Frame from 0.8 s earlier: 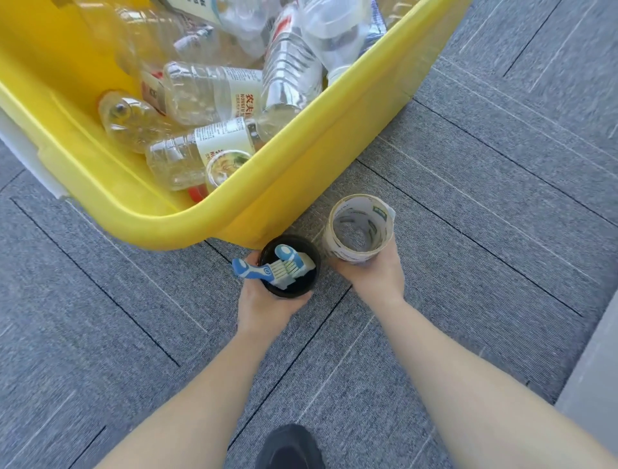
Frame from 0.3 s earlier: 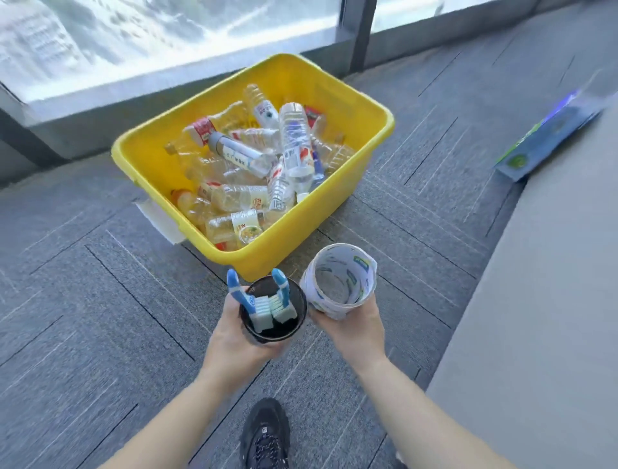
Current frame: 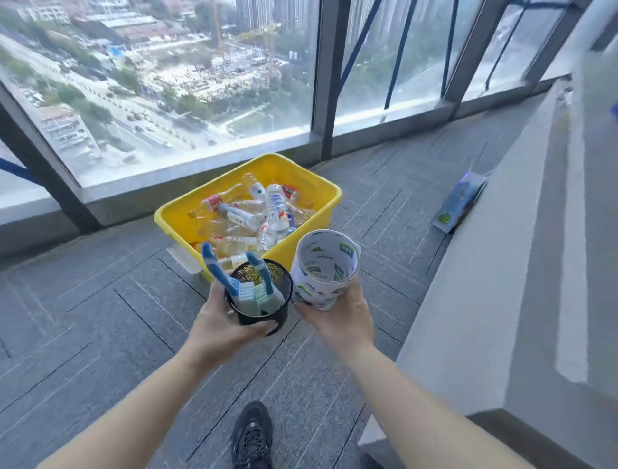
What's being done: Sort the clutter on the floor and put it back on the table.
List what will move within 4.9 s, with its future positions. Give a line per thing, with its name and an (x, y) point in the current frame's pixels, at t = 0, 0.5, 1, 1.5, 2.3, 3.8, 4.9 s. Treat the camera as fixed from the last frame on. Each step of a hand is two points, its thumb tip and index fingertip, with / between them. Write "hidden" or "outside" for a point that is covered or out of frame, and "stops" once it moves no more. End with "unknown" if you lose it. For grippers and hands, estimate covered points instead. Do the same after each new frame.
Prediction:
black mesh pen holder with blue brushes: (260, 297) hidden outside outside outside outside outside
stack of white printed tape rolls: (323, 271) outside outside hidden hidden hidden hidden

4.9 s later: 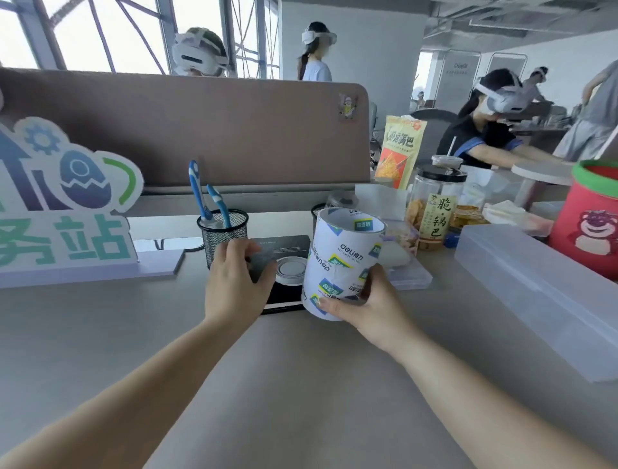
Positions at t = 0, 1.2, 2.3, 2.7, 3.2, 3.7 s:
stack of white printed tape rolls: (341, 264) (460, 253) (447, 238) stops
left hand: (273, 261)/(255, 247) (380, 285)/(376, 272) (457, 236)/(426, 201) (456, 236)/(427, 203) (456, 236)/(422, 205) (393, 239)/(375, 218)
right hand: (317, 305)/(342, 269) (438, 265)/(470, 263) (428, 254)/(448, 242) (428, 252)/(445, 241) (427, 256)/(449, 245) (437, 261)/(452, 259)

